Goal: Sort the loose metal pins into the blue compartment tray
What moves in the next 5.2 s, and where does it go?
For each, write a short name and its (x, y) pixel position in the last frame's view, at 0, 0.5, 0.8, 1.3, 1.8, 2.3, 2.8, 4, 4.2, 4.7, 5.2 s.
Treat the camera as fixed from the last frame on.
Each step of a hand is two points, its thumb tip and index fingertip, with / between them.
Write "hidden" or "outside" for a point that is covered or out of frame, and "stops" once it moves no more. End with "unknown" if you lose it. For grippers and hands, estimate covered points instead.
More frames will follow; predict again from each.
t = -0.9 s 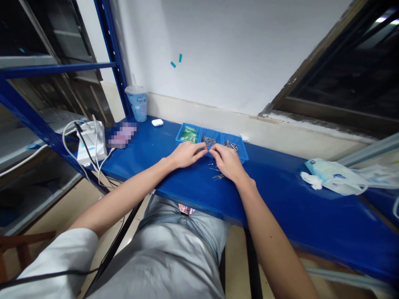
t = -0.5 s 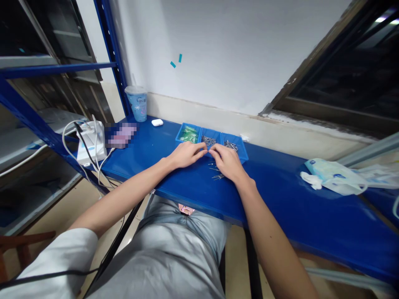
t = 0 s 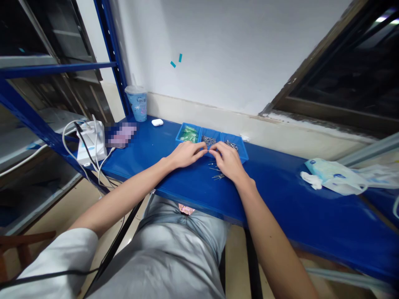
thin metal pin: (208, 151) (208, 151) (207, 151) (208, 151) (210, 149) (209, 149) (210, 150) (247, 138) (247, 137) hidden hidden
thin metal pin: hidden hidden hidden hidden hidden hidden hidden (212, 163) (211, 162) (207, 152) (209, 150)
left hand: (207, 152)/(206, 153) (206, 151)/(206, 153) (206, 151)/(206, 153) (206, 152)/(206, 153) (207, 150)/(206, 152) (207, 150)/(205, 153) (207, 151)/(206, 153) (210, 164)/(208, 161) (208, 163)/(207, 162) (205, 152)/(204, 151) (206, 150)/(206, 149)
right hand: (211, 150)/(209, 153) (210, 151)/(209, 153) (210, 150)/(209, 153) (211, 150)/(209, 154) (214, 148)/(212, 152) (213, 148)/(211, 152) (212, 148)/(212, 154) (246, 138)/(245, 135) (246, 138)/(242, 136) (209, 152)/(208, 152) (212, 151)/(210, 152)

